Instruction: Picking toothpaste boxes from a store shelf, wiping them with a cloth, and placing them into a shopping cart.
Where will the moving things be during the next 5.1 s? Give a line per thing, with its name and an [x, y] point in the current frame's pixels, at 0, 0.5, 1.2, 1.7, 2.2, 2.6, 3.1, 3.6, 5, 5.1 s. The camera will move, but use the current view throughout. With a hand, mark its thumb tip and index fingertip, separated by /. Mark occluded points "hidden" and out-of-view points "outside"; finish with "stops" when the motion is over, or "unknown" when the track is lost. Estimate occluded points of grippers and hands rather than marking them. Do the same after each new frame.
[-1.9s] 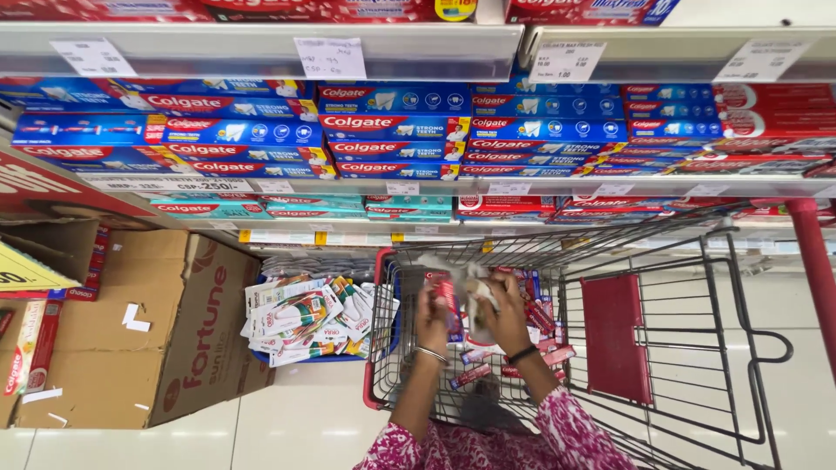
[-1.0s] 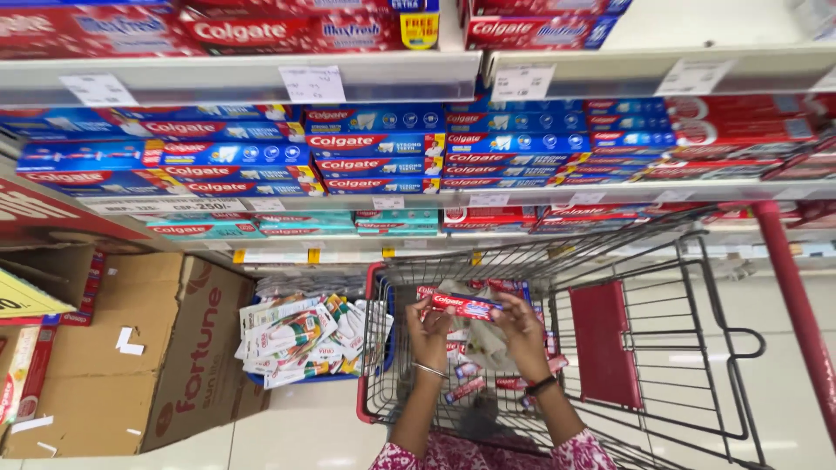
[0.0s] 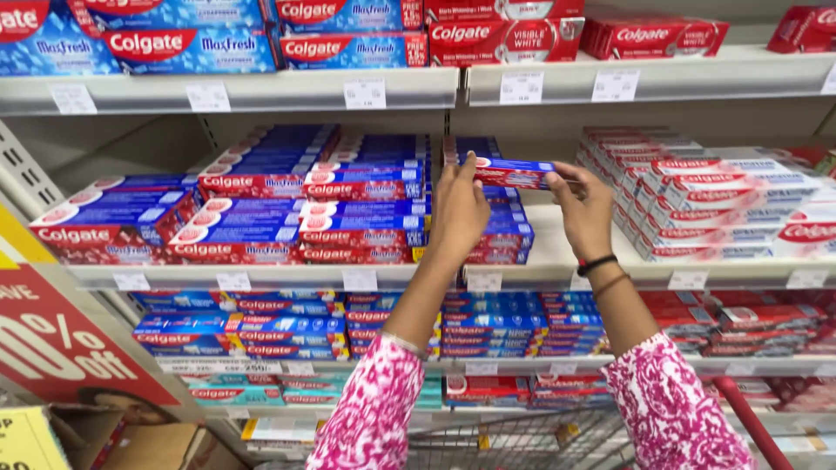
small red and blue toothpaste box: [512, 174] [494, 146] [488, 141] [489, 145] [475, 159] hidden hidden hidden hidden hidden
left hand: [477, 181]/[470, 151] [471, 148]/[466, 140] [471, 139]/[462, 134] [471, 140]/[460, 134] [518, 220]/[502, 200] outside outside outside outside outside
right hand: [549, 176]/[552, 166] [518, 146]/[517, 141] [512, 140]/[508, 134] [510, 143]/[507, 142] [560, 210]/[561, 204] outside outside outside outside outside

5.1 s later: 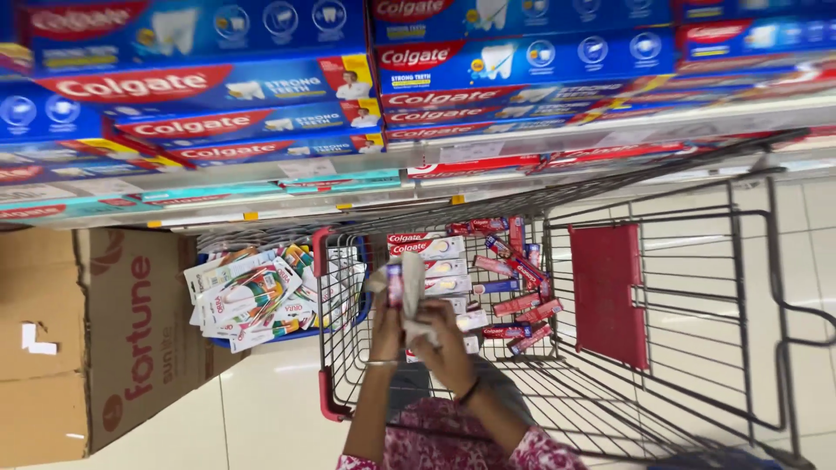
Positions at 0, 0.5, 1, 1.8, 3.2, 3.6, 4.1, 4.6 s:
grey-white wiping cloth: [415, 300] [411, 327] [421, 325] [431, 367] [431, 371] [479, 311] [447, 346] [435, 280]
small red and blue toothpaste box: [395, 286] [377, 292] [400, 276] [397, 284] [401, 298] [399, 292] [423, 325] [407, 307]
left hand: [394, 300]/[395, 282] [349, 317]/[364, 278] [387, 286]/[387, 258] [384, 294]/[372, 257] [393, 284]/[411, 270] [371, 283]/[393, 271] [428, 325]/[429, 308] [409, 313]/[410, 294]
right hand: [416, 336]/[414, 316] [391, 344]/[390, 328] [417, 309]/[425, 279] [427, 311]/[421, 296] [432, 356]/[429, 339] [455, 348]/[437, 336] [445, 313]/[437, 304] [440, 279]/[440, 261]

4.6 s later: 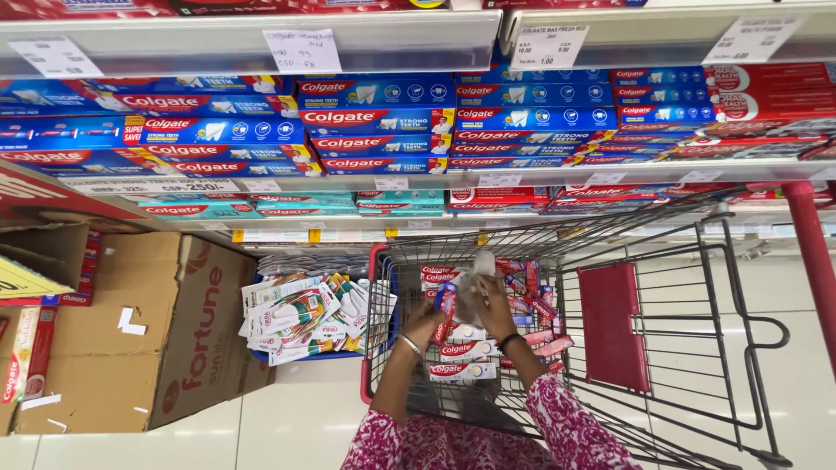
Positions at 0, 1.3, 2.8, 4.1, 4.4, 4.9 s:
small red and blue toothpaste box: [444, 311] outside outside outside outside hidden
left hand: [446, 315]/[446, 301] outside outside outside outside unknown
right hand: [474, 288]/[475, 275] outside outside outside outside outside

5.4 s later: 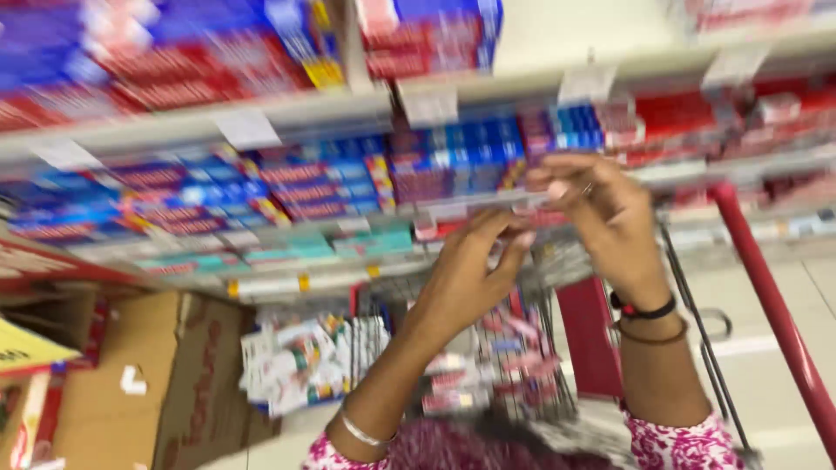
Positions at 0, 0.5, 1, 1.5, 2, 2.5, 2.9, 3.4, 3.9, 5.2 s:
grey-white wiping cloth: hidden [438, 345] [438, 345] [431, 372] [434, 410] [438, 408] [440, 414] [446, 404] [455, 404] [458, 403]
small red and blue toothpaste box: hidden hidden [513, 386] [400, 378] [429, 368] [418, 357] [417, 347] [424, 356] [435, 365] [430, 356]
left hand: [528, 237]/[527, 226] [497, 380]/[500, 381] [500, 379]/[499, 364] [397, 372]/[392, 361] [398, 383]/[423, 370] [402, 364]/[408, 337] [392, 358]/[403, 329] [413, 357]/[415, 332] [416, 361]/[425, 339] [427, 354]/[423, 348]
right hand: [554, 189]/[548, 163] [523, 379]/[522, 377] [531, 370]/[524, 368] [436, 376]/[439, 350] [423, 411]/[428, 389] [431, 396]/[423, 379] [431, 389]/[433, 375] [441, 382]/[448, 361] [451, 372]/[458, 353] [453, 391]/[455, 362]

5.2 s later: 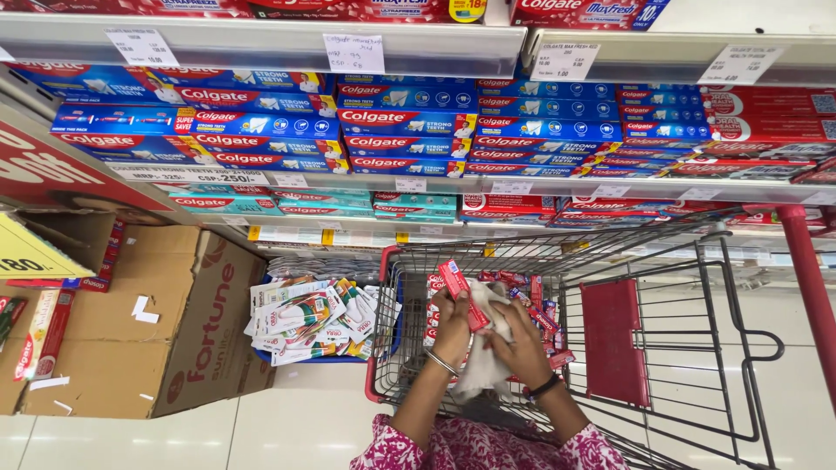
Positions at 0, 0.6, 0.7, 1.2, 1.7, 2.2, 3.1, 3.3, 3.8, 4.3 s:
grey-white wiping cloth: [486, 342] [490, 282] [488, 273] [465, 298] [474, 296] stops
small red and blue toothpaste box: [462, 295] [453, 295] [447, 289] [438, 297] [464, 290] [527, 218] outside outside outside outside
left hand: [460, 293]/[456, 287] [453, 305]/[450, 285] [447, 301]/[438, 285] [438, 310]/[431, 298] [465, 302]/[455, 278] [480, 237]/[470, 215] outside outside outside outside
right hand: [488, 329]/[494, 302] [488, 309]/[472, 279] [485, 302]/[470, 278] [458, 322]/[452, 292] [492, 288]/[487, 277] [573, 224]/[578, 207] outside outside outside outside

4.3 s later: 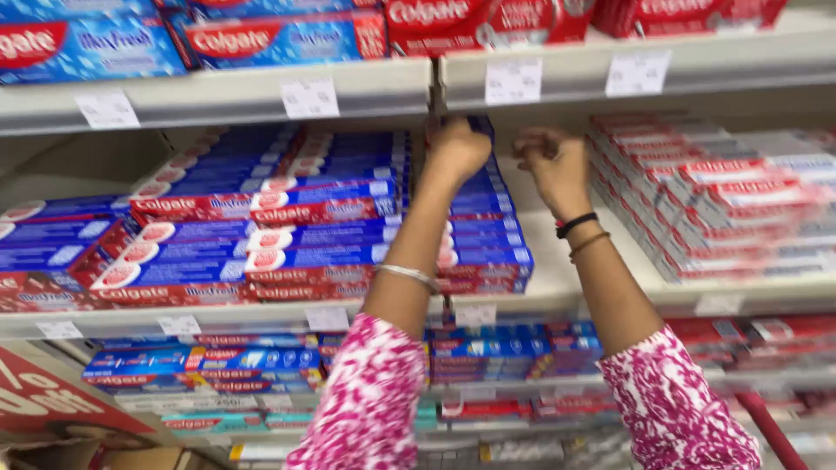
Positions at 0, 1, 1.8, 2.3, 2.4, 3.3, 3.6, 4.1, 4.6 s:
left hand: [482, 137]/[473, 140] outside outside outside outside outside outside outside outside
right hand: [525, 147]/[520, 137] outside outside outside outside outside outside outside outside

